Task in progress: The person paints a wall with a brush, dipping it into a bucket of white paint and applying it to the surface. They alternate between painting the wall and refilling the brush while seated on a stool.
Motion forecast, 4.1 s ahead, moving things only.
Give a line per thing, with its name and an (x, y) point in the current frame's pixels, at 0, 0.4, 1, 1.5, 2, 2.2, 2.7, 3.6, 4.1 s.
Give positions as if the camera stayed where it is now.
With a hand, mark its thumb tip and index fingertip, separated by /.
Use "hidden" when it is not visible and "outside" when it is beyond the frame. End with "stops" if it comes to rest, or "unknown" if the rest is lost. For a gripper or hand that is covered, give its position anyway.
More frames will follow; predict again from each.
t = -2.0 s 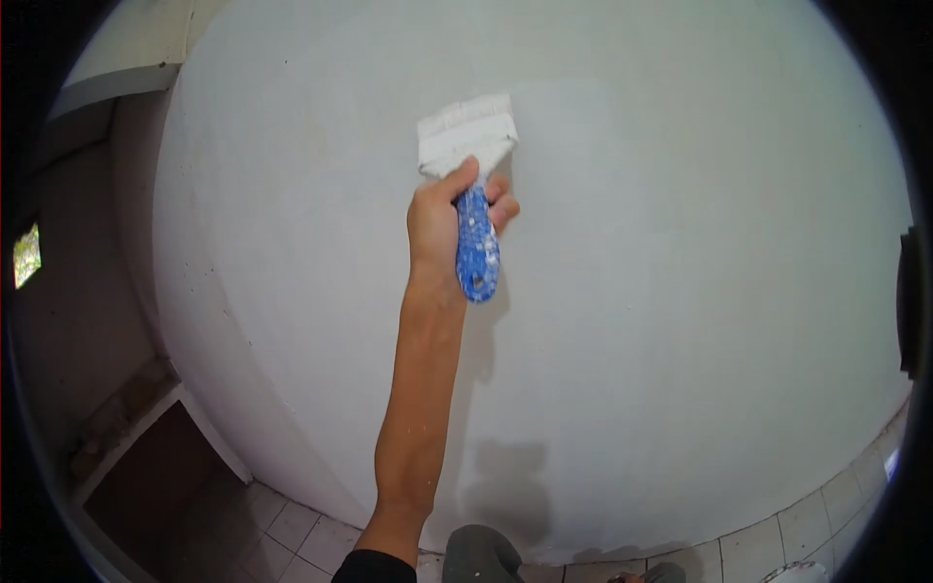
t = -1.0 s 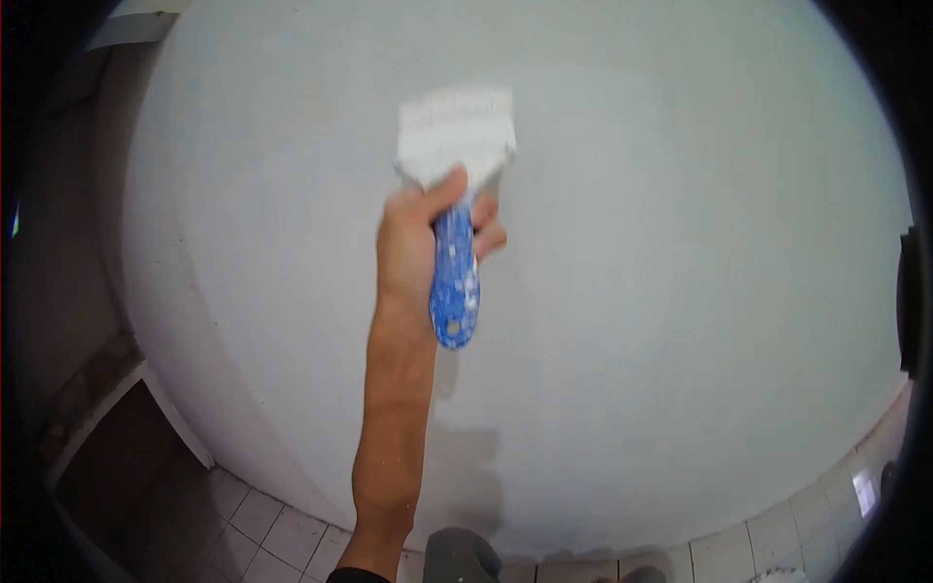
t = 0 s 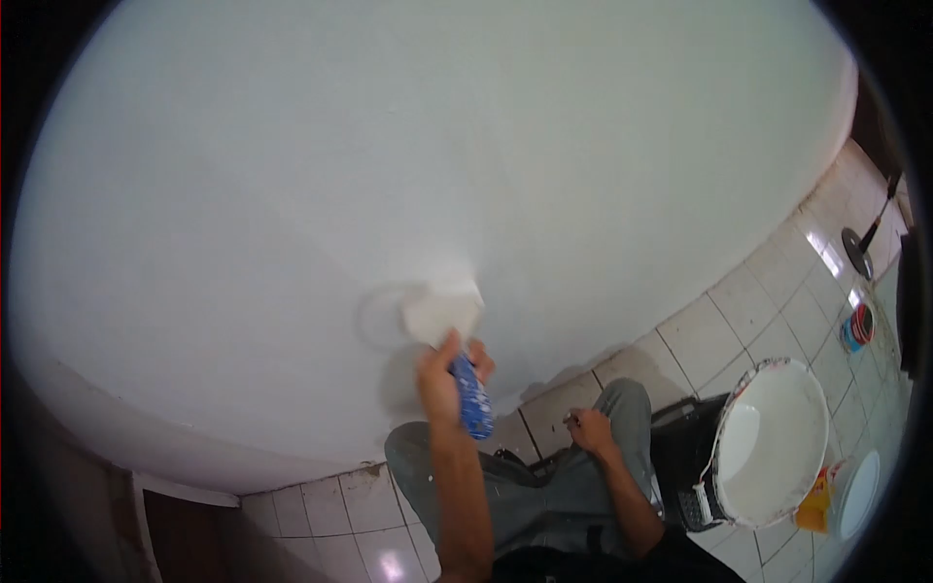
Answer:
wide paintbrush with blue handle: (453, 347) (430, 266) (510, 381) (464, 295) (526, 378) (527, 388) (502, 336) (521, 424) (533, 428)
left hand: (452, 331)/(461, 334) (420, 260)/(444, 272) (507, 372)/(513, 379) (461, 289)/(485, 290) (523, 370)/(528, 375) (524, 382)/(532, 385) (495, 319)/(509, 327) (519, 413)/(526, 419) (533, 423)/(541, 428)
right hand: (572, 422)/(569, 419) (574, 419)/(570, 417) (574, 417)/(569, 414) (574, 417)/(569, 413) (576, 417)/(572, 412) (576, 418)/(571, 413) (579, 421)/(574, 415) (581, 422)/(576, 417) (545, 437)/(550, 445)

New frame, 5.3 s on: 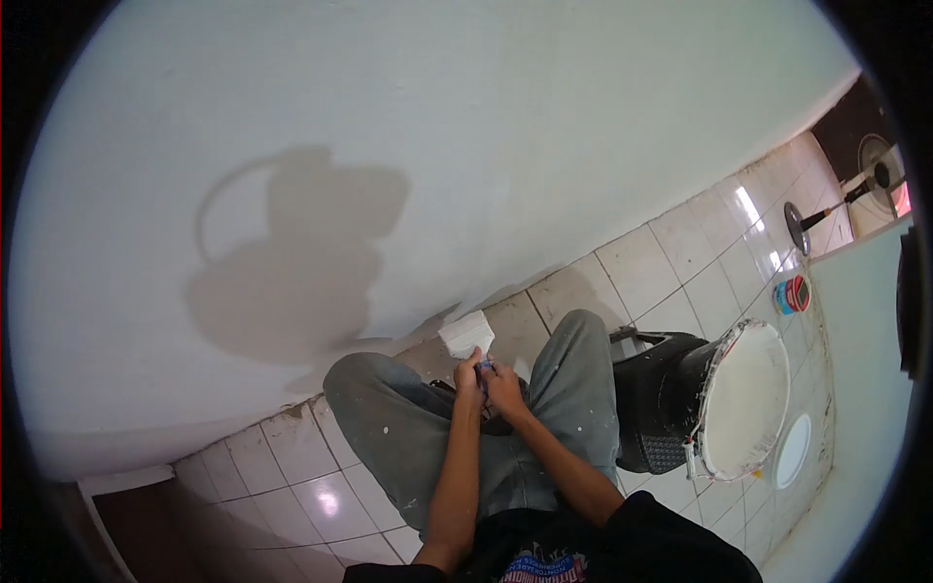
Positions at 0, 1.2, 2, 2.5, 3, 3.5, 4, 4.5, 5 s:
wide paintbrush with blue handle: (477, 351) (475, 309) (740, 379) (758, 409) (730, 393) (730, 394) (780, 417) (784, 453) (769, 458)
left hand: (475, 343)/(482, 346) (467, 305)/(475, 306) (469, 377)/(472, 377) (480, 373)/(480, 375) stops
right hand: (485, 366)/(485, 362) (484, 323)/(486, 315) (741, 444)/(739, 413) (775, 419)/(775, 414) (745, 393)/(748, 386) (748, 397)/(750, 390) (797, 434)/(798, 432) (779, 492)/(784, 485) (758, 497)/(765, 493)

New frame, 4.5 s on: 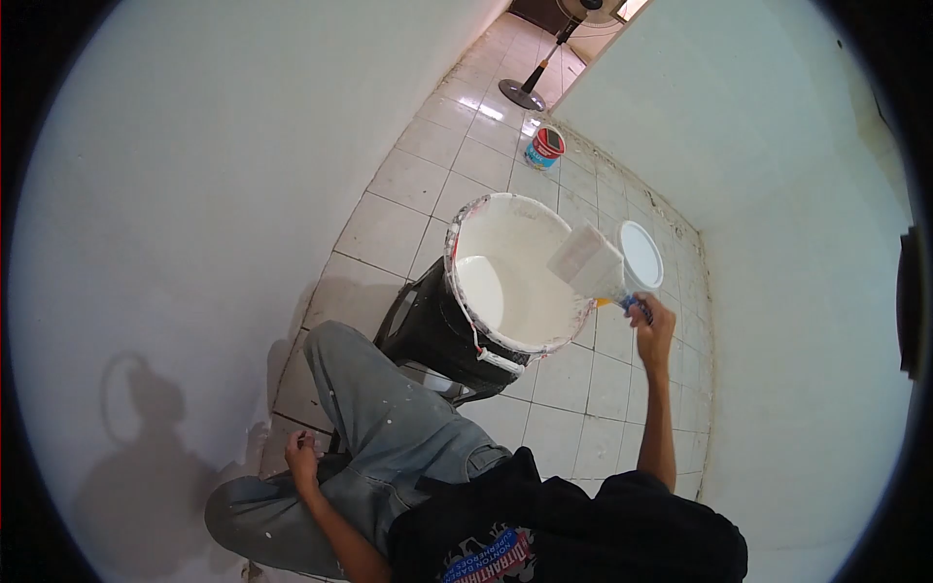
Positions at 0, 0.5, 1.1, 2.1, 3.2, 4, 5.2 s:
wide paintbrush with blue handle: (604, 277) (592, 293) (590, 304) (606, 309) (590, 295) (578, 280) hidden
right hand: (632, 308)/(632, 298) (615, 329)/(619, 320) (611, 341)/(616, 333) (621, 348)/(625, 340) (600, 327)/(594, 329) (596, 312)/(578, 324) unknown

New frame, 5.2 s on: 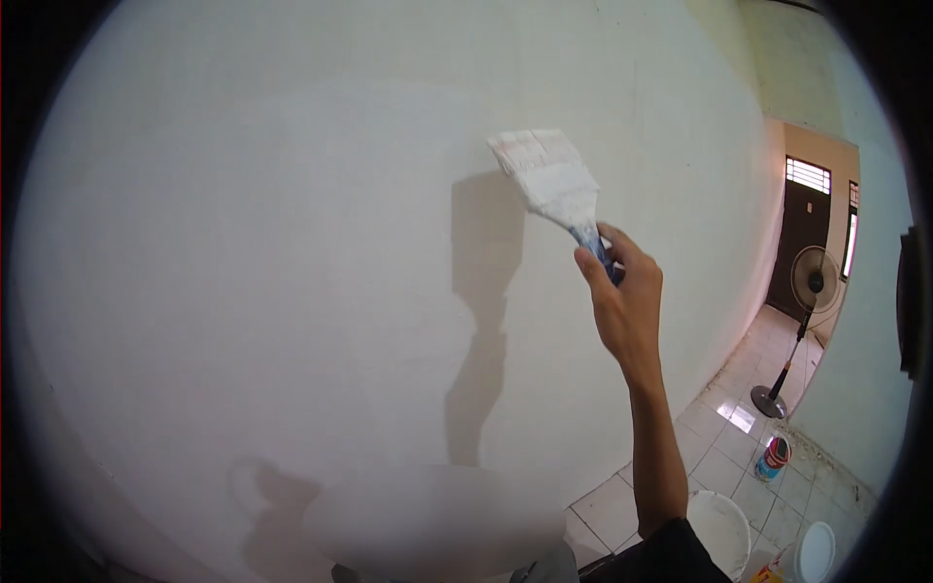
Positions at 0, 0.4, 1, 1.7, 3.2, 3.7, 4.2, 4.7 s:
wide paintbrush with blue handle: hidden (543, 155) (530, 454) (546, 203) (538, 348) (489, 482) (539, 355) (509, 529)

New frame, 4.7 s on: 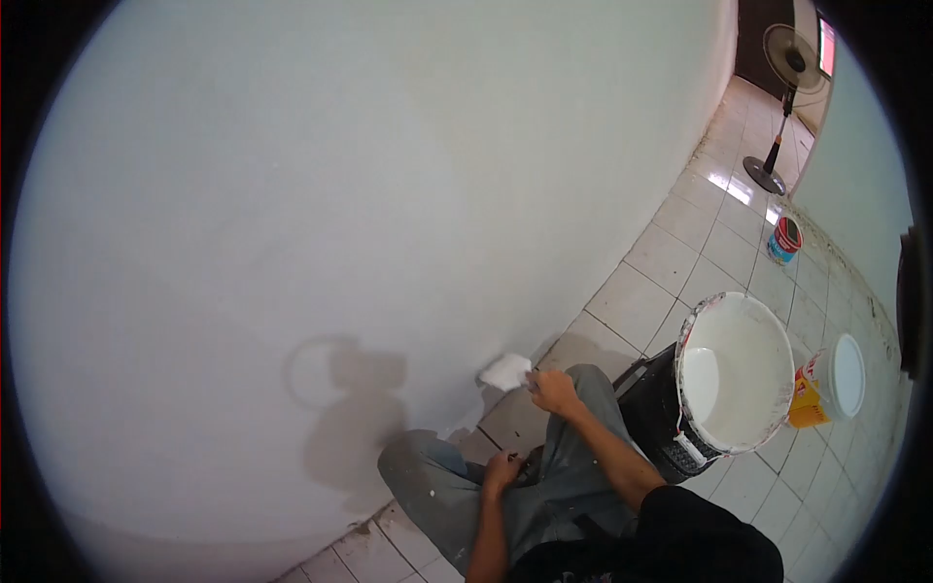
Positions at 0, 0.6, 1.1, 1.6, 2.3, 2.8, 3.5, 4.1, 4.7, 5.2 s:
wide paintbrush with blue handle: (515, 375) (478, 241) (498, 322) (512, 367) (516, 380) (521, 348) (510, 369) (513, 379) (504, 374) (474, 314)
right hand: (534, 387)/(527, 372) (512, 278)/(508, 249) (517, 353)/(510, 329) (523, 386)/(519, 373) (522, 394)/(523, 388) (539, 370)/(537, 353) (522, 384)/(521, 373) (518, 392)/(521, 386) (508, 385)/(511, 378) (495, 331)/(495, 324)

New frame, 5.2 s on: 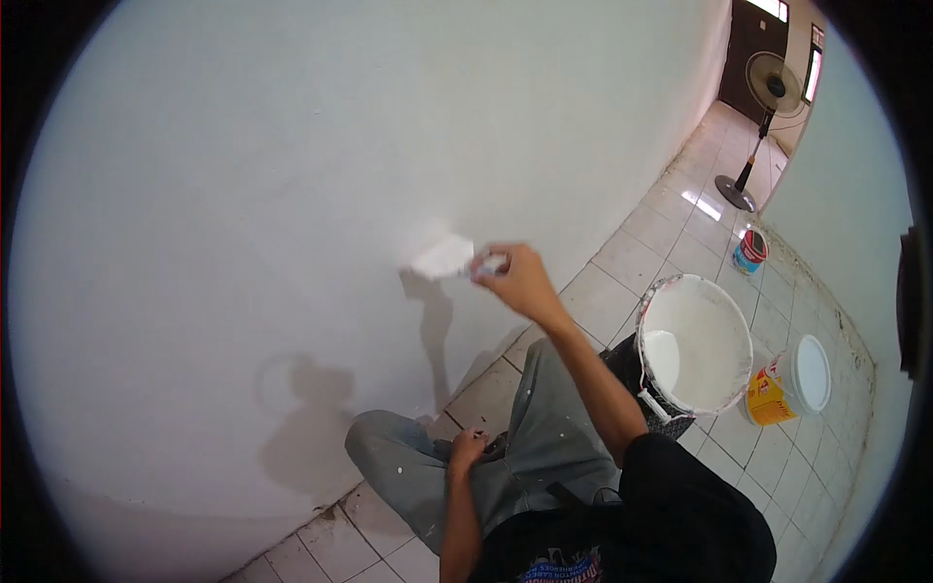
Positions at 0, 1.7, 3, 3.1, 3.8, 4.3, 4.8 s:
wide paintbrush with blue handle: (459, 259) hidden (424, 240) (401, 186) (395, 189) (353, 68) hidden

